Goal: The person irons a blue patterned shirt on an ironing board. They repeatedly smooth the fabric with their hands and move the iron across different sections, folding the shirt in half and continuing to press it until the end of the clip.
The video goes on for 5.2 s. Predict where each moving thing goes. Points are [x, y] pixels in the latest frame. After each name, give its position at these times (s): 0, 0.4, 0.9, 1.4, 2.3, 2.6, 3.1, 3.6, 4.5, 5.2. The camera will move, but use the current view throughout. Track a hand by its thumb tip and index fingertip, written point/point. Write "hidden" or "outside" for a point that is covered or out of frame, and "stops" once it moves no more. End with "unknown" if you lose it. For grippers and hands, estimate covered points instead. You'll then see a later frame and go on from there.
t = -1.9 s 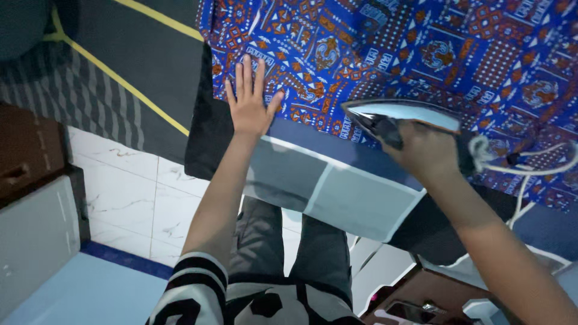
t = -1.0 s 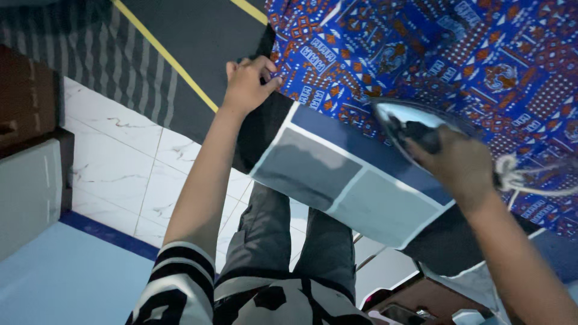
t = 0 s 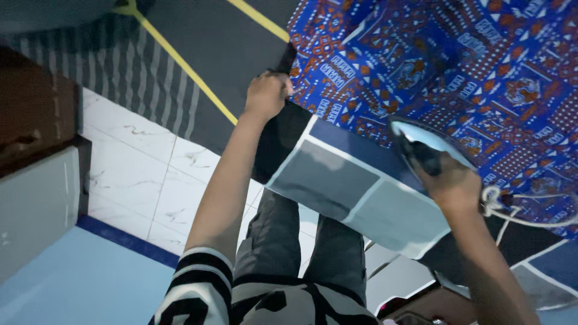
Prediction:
black and chrome electric iron: [433, 158] [436, 155] [542, 228] [576, 262] outside outside outside outside outside hidden
blue and orange patterned shirt: [470, 81] [485, 87] [561, 110] [561, 110] [561, 110] [561, 110] [561, 110] [561, 110] [561, 110] [482, 66]
left hand: [287, 90]/[288, 89] [276, 84]/[276, 81] [314, 102]/[310, 78] [420, 146]/[447, 116] [458, 149]/[490, 121] [456, 147]/[487, 122] [459, 149]/[487, 126] [459, 149]/[489, 127] [420, 137]/[444, 114] [287, 99]/[289, 69]
right hand: [410, 161]/[435, 158] [411, 153]/[434, 160] [536, 221]/[551, 236] [575, 248]/outside outside outside outside outside [543, 191]/[557, 194] [410, 33]/[447, 13]

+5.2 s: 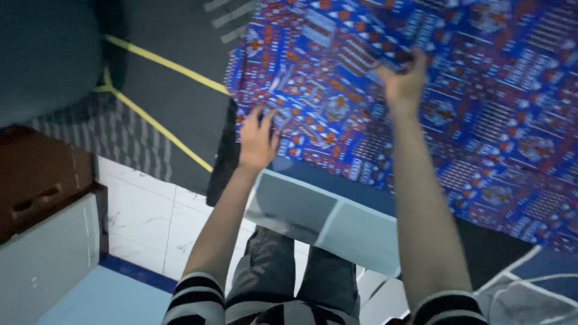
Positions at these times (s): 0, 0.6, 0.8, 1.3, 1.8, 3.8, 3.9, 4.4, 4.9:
blue and orange patterned shirt: [429, 90] [377, 104] [373, 105] [368, 104] [411, 78] [455, 15] [454, 39] [418, 138] [392, 151]
left hand: [277, 132]/[275, 108] [254, 112]/[292, 127] [271, 116]/[293, 125] [284, 116]/[282, 112] [253, 96]/[246, 82] outside outside [207, 98]/[203, 88] [222, 147]/[222, 135]
right hand: [376, 66]/[406, 46] [330, 191]/[310, 183] [340, 178]/[324, 169] [359, 141]/[353, 135] [416, 129]/[422, 121] outside outside [568, 236]/outside [545, 217]/[559, 209]

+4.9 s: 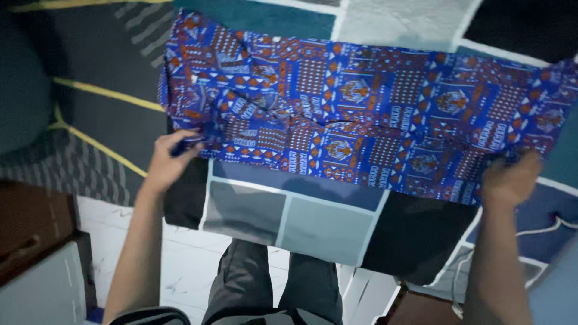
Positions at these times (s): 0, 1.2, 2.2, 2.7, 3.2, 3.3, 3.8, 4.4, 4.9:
blue and orange patterned shirt: [357, 117] [380, 114] [379, 113] [377, 124] [374, 119] [374, 119] [380, 119] [378, 115] [381, 114]
left hand: [198, 149]/[197, 137] [233, 159]/[224, 154] [218, 120]/[221, 107] [209, 75]/[202, 81] [205, 85]/[201, 66] [206, 88]/[199, 52] [208, 52]/[203, 54] [190, 65]/[182, 43] [236, 117]/[230, 102]
right hand: [504, 164]/[514, 154] [296, 162]/[282, 155] [281, 120]/[277, 116] [250, 119]/[249, 113] [255, 171]/[242, 147] [255, 177]/[242, 149] [256, 184]/[242, 151] [258, 172]/[244, 161] [223, 128]/[242, 112]

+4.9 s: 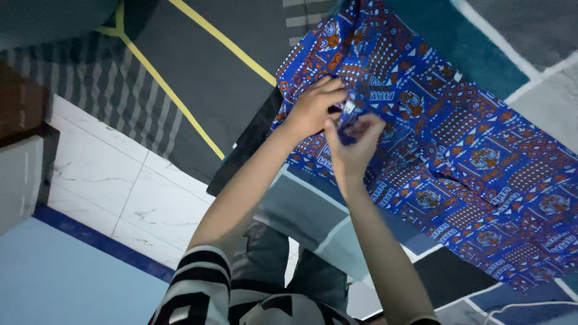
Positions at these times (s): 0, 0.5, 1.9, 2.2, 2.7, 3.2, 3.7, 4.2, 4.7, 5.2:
blue and orange patterned shirt: [433, 153] [436, 155] [425, 153] [425, 153] [400, 146] [396, 149] [410, 157] [413, 157] [424, 161] [427, 158]
left hand: [338, 114]/[344, 98] [333, 80]/[334, 72] [375, 81]/[375, 58] [431, 167]/[445, 154] [527, 186]/[562, 170] [555, 230]/[576, 221] [567, 235]/outside [566, 224]/outside [569, 224]/outside [567, 222]/outside
right hand: [329, 125]/[358, 119] [332, 115]/[342, 114] [444, 197]/[475, 198] [495, 260]/[516, 266] outside [567, 239]/outside [566, 267]/[569, 256] [567, 270]/[562, 255] outside/[573, 255] [550, 265]/[544, 256]

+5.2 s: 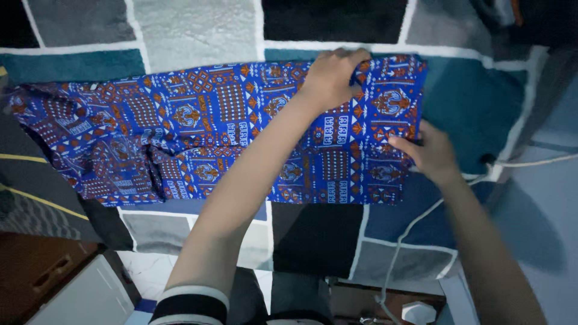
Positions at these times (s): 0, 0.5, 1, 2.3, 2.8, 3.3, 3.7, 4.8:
black and chrome electric iron: [531, 14] [531, 14] [531, 14] [531, 14] [539, 8] [385, 107] [449, 80] [290, 116]
blue and orange patterned shirt: [221, 135] [219, 129] [220, 128] [230, 126] stops
left hand: [358, 86]/[369, 56] [386, 76]/[403, 54] [387, 101]/[400, 71] [367, 155]/[378, 139] [302, 135]/[296, 107] [288, 142]/[295, 132] [286, 143]/[291, 134] [218, 149]/[218, 139]
right hand: [390, 140]/[394, 130] [383, 154]/[398, 138] [387, 170]/[402, 159] [486, 108]/[509, 90] [511, 42]/[544, 25] [362, 129]/[389, 111] [440, 83]/[480, 80] [288, 137]/[287, 110]

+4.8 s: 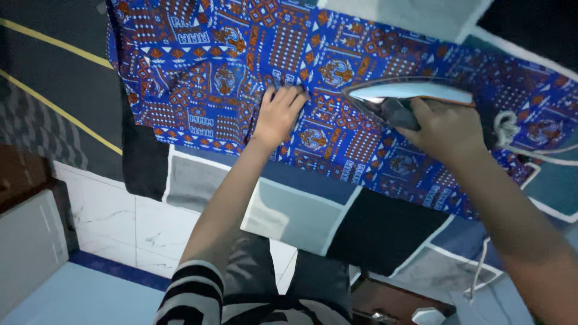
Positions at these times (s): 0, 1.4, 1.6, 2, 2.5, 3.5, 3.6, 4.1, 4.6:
black and chrome electric iron: [417, 107] [429, 15] [442, 24] [304, 30] [317, 23] [299, 24] [283, 20] [295, 29] [295, 29]
blue and orange patterned shirt: [330, 99] [330, 99] [330, 99] [330, 99] [314, 79] [297, 79] [296, 77] [317, 84] [321, 87]
left hand: [296, 108]/[305, 97] [282, 108]/[289, 86] [259, 104]/[261, 81] [188, 87]/[151, 71] [191, 117]/[163, 108] [152, 66]/[187, 58] [150, 50]/[183, 41] [165, 39]/[189, 40] [177, 59]/[162, 53]
right hand: [400, 126]/[418, 99] [429, 15]/outside [427, 22]/[466, 6] [294, 44]/[327, 27] [318, 23]/[344, 13] [301, 26]/[325, 8] [295, 31]/outside [239, 98]/[235, 81] [265, 65]/[271, 59]

